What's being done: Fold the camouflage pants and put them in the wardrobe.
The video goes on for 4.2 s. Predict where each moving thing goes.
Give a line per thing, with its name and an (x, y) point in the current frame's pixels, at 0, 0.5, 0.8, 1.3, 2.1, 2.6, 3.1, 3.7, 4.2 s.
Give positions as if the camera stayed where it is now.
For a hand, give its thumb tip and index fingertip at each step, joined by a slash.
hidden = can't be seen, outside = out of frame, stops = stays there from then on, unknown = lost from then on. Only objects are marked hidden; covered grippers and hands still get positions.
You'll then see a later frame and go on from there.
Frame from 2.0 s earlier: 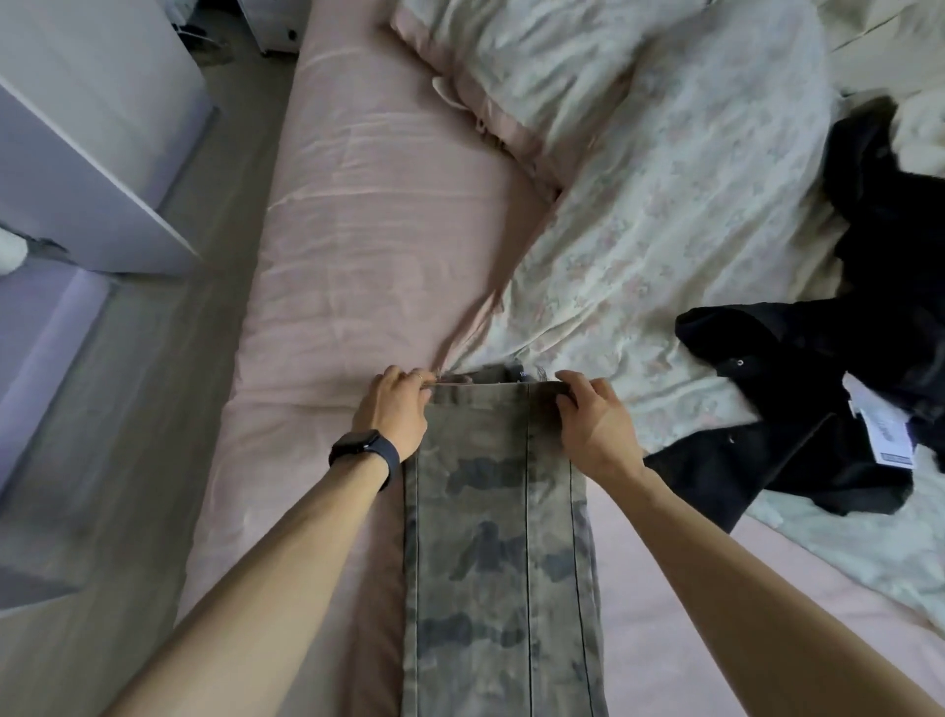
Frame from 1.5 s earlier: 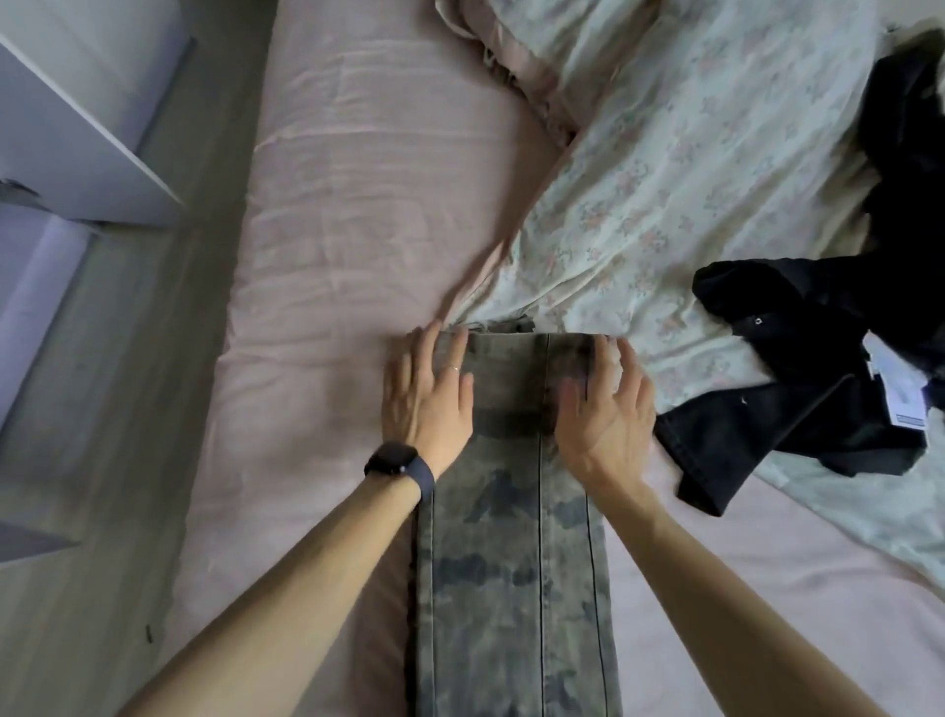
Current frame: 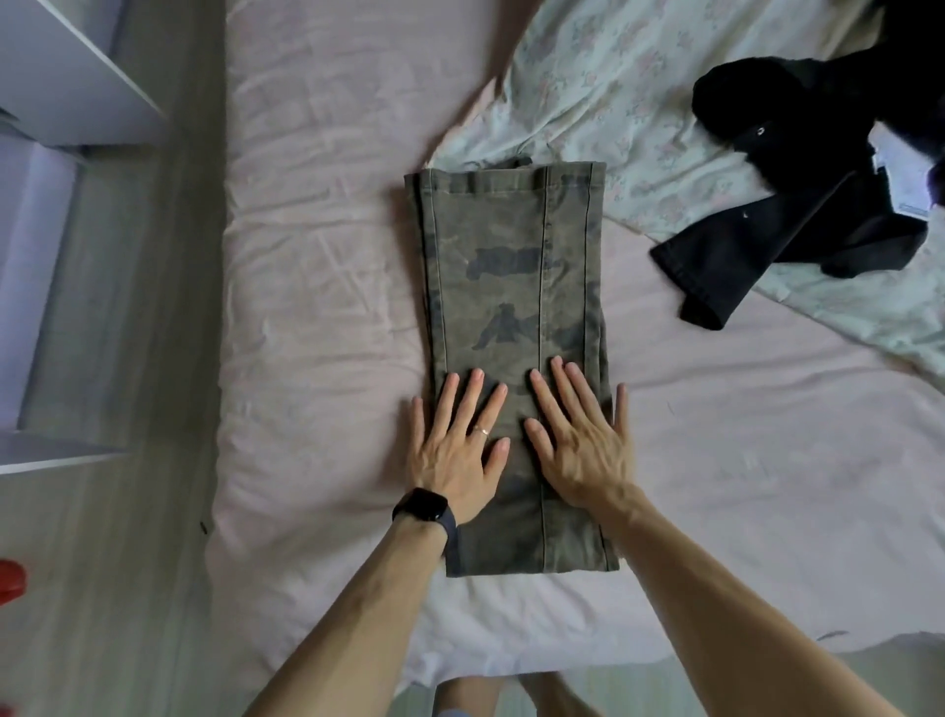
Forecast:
camouflage pants: (514, 362) (514, 362) (514, 362) (514, 362) (534, 421) (525, 393) (521, 389) stops
left hand: (500, 440)/(494, 387) (500, 581)/(499, 511) (484, 548)/(493, 506) (477, 565)/(492, 504) (453, 439)/(494, 370) (462, 332)/(473, 262) (511, 363)/(495, 307) (511, 404)/(463, 337) (511, 395)/(474, 333)
right hand: (535, 417)/(543, 371) (562, 590)/(580, 522) (582, 562)/(560, 501) (586, 580)/(561, 524) (624, 443)/(593, 384) (570, 319)/(564, 252) (532, 346)/(535, 298) (539, 378)/(567, 330) (524, 387)/(565, 324)

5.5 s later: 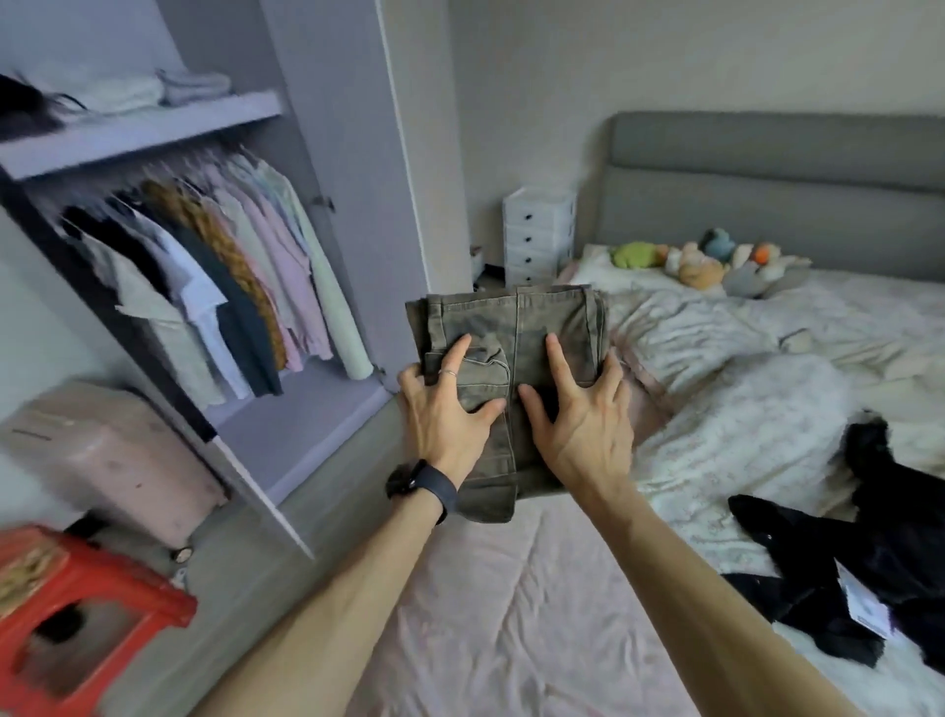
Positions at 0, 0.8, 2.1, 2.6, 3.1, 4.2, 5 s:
camouflage pants: (512, 393) (107, 207) (161, 49) (113, 3) (64, 40) (82, 82) (63, 40)
left hand: (505, 399)/(464, 334) (121, 217)/(25, 130) (157, 53)/(108, 6) outside (51, 33)/(8, 6) (67, 57)/(46, 55) (59, 67)/(46, 56)
right hand: (524, 385)/(558, 336) (140, 209)/(164, 150) (172, 41)/(172, 9) outside (64, 21)/(64, 7) (78, 59)/(81, 54) (92, 47)/(79, 37)

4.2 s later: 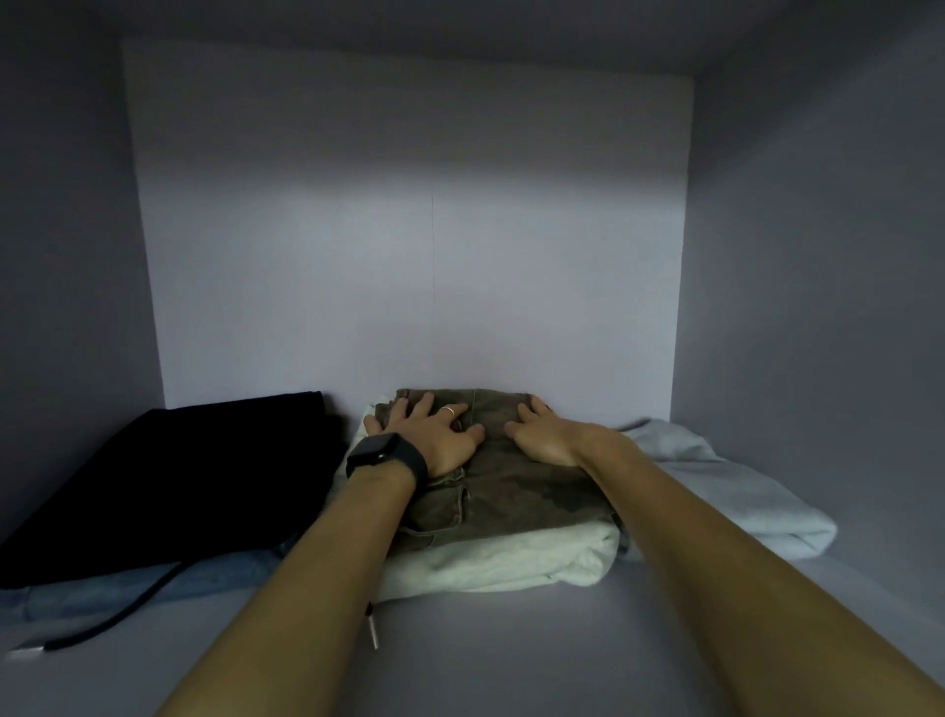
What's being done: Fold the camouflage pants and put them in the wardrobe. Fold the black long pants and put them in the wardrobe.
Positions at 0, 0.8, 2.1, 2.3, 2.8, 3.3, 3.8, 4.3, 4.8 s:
camouflage pants: (487, 466) (450, 480) hidden hidden hidden hidden hidden hidden hidden
left hand: (486, 426)/(463, 404) (397, 544)/(400, 485) unknown
right hand: (505, 425)/(522, 404) (520, 520)/(504, 469) unknown

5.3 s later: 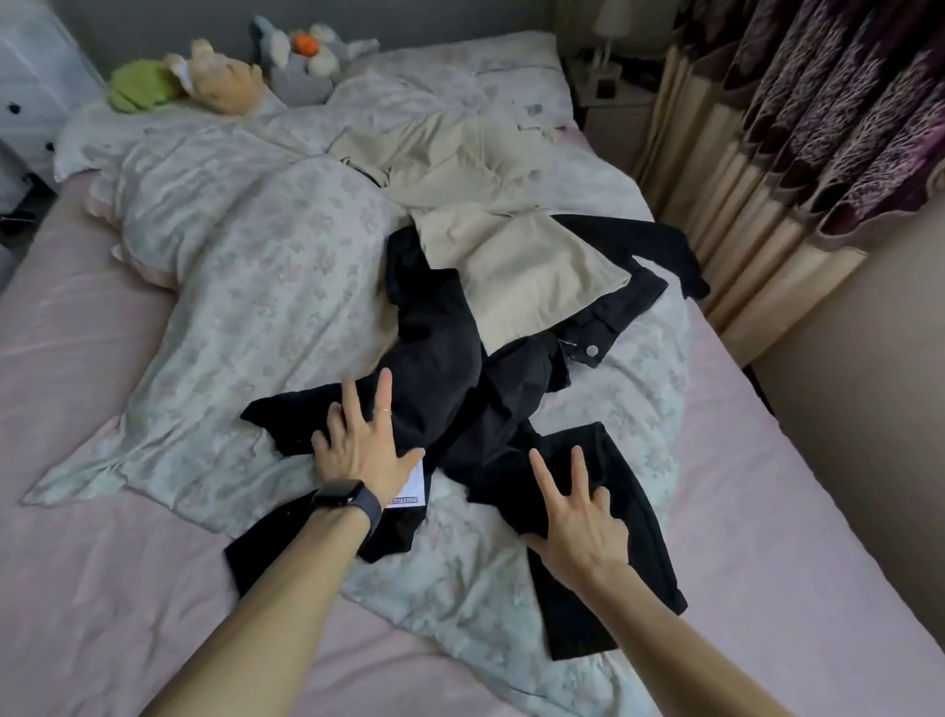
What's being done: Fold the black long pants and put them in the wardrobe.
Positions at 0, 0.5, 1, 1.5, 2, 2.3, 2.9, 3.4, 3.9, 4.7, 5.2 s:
black long pants: (487, 407) (500, 384) (559, 379) outside hidden hidden hidden hidden hidden hidden hidden
left hand: (419, 450)/(383, 380) (337, 307)/(311, 306) unknown
right hand: (522, 530)/(538, 451) (709, 470)/(716, 463) (515, 454)/(700, 263) unknown

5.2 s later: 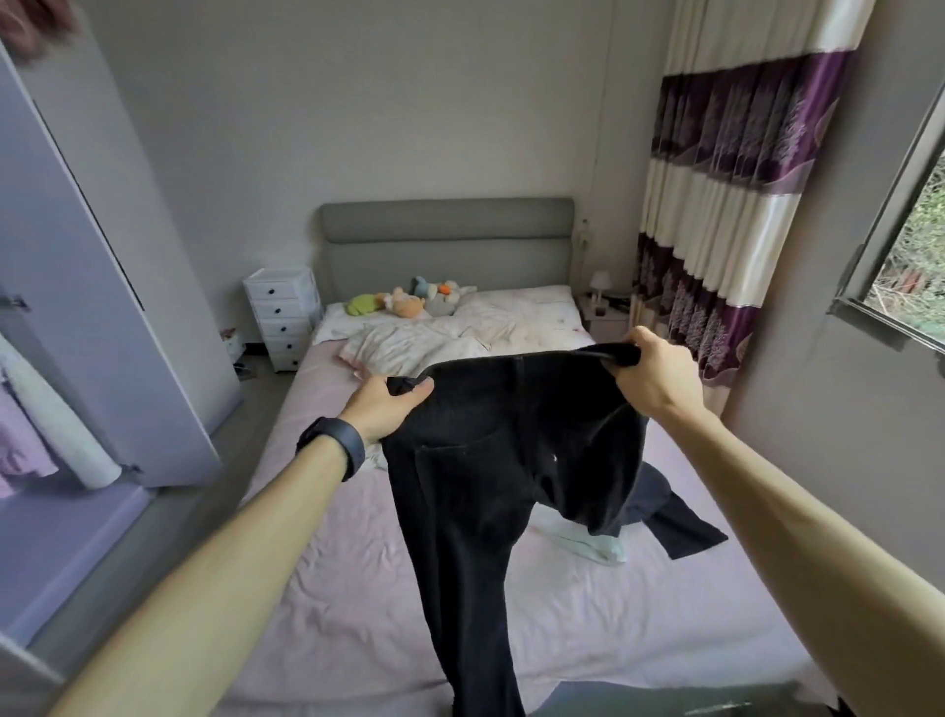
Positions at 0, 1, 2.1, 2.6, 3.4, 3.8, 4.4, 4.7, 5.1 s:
black long pants: (480, 495) (497, 521) (450, 583) (452, 587) (423, 528) (415, 587) (426, 558) (433, 604) (433, 604)
left hand: (433, 380)/(417, 401) (524, 324)/(542, 327) (328, 409)/(345, 392) (386, 446)/(373, 402) (332, 337)/(323, 334) (349, 437)/(346, 426) (359, 411)/(348, 410) (370, 476)/(358, 464) (383, 634)/(367, 611)
right hand: (609, 362)/(618, 348) (564, 372)/(562, 333) (469, 432)/(470, 403) (492, 453)/(495, 415) (396, 340)/(418, 328) (381, 433)/(390, 427) (380, 412)/(393, 404) (392, 480)/(397, 459) (443, 658)/(454, 613)

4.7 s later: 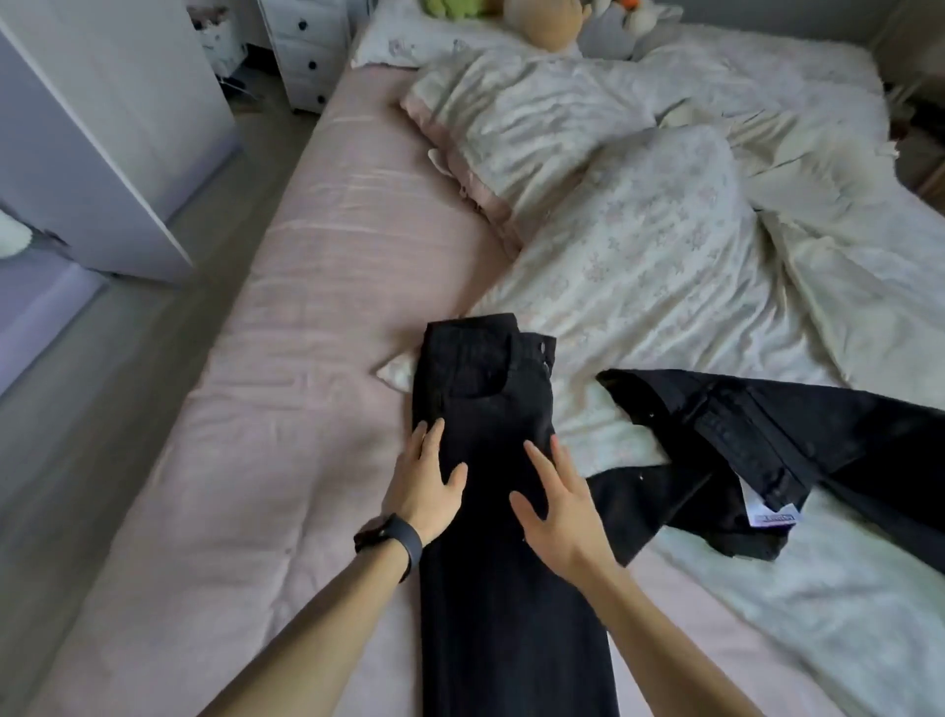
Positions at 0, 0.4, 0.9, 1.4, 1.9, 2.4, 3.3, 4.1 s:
black long pants: (505, 562) (505, 562) (485, 499) (502, 531) (497, 532) (509, 625) outside outside
left hand: (461, 462)/(435, 416) outside outside outside outside outside unknown
right hand: (514, 492)/(530, 438) outside outside outside outside outside unknown

